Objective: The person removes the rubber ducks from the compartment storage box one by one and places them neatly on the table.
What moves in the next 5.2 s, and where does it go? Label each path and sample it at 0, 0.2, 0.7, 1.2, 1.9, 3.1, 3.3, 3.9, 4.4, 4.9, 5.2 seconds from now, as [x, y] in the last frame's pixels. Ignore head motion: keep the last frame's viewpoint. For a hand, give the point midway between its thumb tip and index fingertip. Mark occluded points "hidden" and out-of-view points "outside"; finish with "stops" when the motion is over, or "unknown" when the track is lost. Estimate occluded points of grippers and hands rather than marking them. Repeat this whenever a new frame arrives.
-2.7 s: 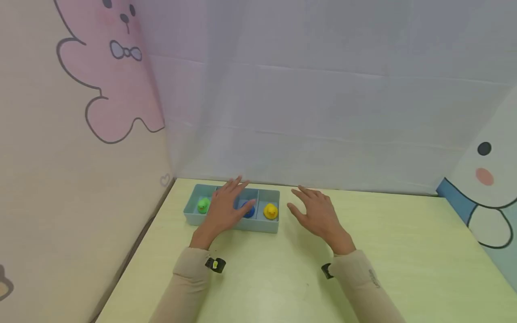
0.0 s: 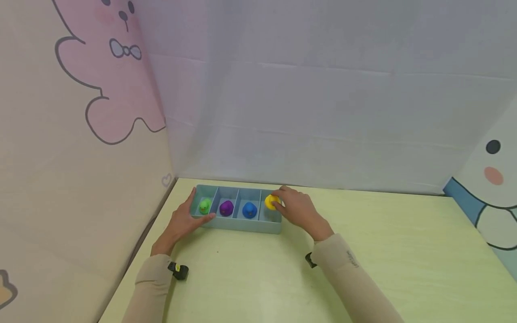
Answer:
yellow rubber duck: [271, 202] [276, 197] [287, 194] [293, 200] [294, 205] stops
right hand: [270, 201] [274, 197] [285, 194] [291, 199] [294, 203] [294, 203] [294, 201] [281, 196] [266, 198] [253, 204] [250, 205]

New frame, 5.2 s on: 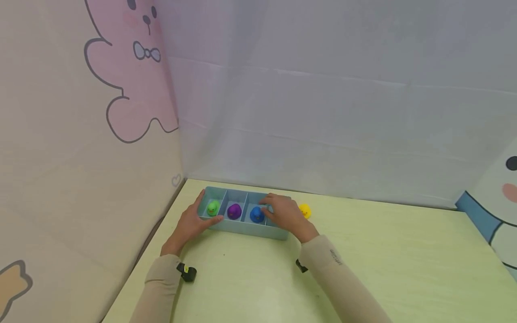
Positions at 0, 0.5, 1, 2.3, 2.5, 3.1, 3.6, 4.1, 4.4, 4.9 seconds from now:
blue rubber duck: [258, 214] [257, 215] [257, 215] [256, 210] [260, 207] [274, 206] [286, 208] [300, 207] [307, 209] [318, 213]
right hand: [258, 209] [255, 212] [253, 212] [255, 207] [259, 206] [273, 205] [285, 206] [299, 206] [307, 208] [317, 212]

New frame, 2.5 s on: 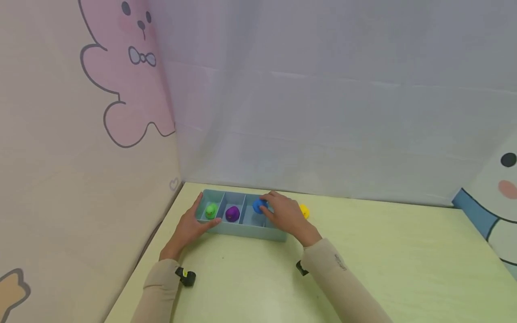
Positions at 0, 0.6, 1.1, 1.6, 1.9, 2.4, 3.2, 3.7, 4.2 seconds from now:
blue rubber duck: [260, 206] [273, 204] [286, 205] [299, 204] [306, 206] [316, 210] stops
right hand: [258, 206] [272, 204] [284, 204] [298, 204] [306, 205] [315, 209] [317, 213] [314, 208] [306, 206]

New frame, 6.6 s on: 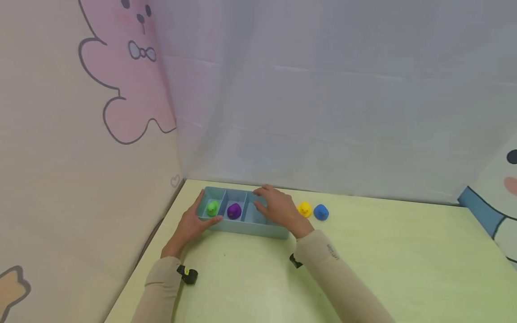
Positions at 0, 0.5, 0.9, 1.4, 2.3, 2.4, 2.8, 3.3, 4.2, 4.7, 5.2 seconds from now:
purple rubber duck: [234, 212] [234, 212] [234, 212] [234, 212] [233, 211] [233, 212] [233, 212] [234, 209] [240, 202] [253, 203] [263, 203]
right hand: [252, 199] [246, 201] [242, 202] [233, 206] [229, 209] [230, 209] [230, 209] [230, 206] [239, 201] [251, 202] [262, 202]

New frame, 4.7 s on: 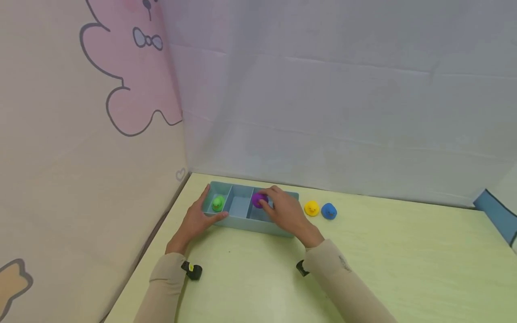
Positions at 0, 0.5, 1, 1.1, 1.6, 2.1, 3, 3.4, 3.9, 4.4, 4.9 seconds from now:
purple rubber duck: [259, 200] [270, 201] [283, 200] [286, 200] [298, 202] [310, 204] [327, 207] [337, 208] [344, 210] [348, 213] [348, 215]
right hand: [258, 199] [268, 200] [282, 199] [285, 200] [297, 202] [308, 203] [327, 205] [337, 206] [345, 208] [348, 211] [348, 213]

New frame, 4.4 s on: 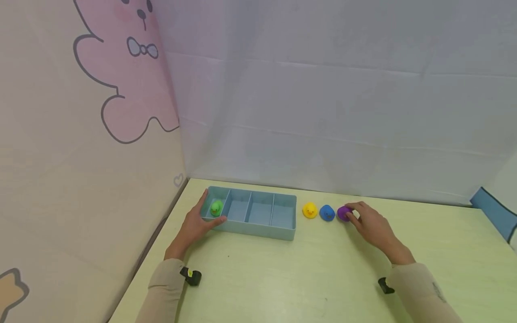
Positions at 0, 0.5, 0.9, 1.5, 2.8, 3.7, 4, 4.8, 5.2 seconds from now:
right hand: [345, 211] [345, 213] [345, 212] [340, 208] [305, 205] [278, 205] [272, 205] [259, 205] [251, 207]

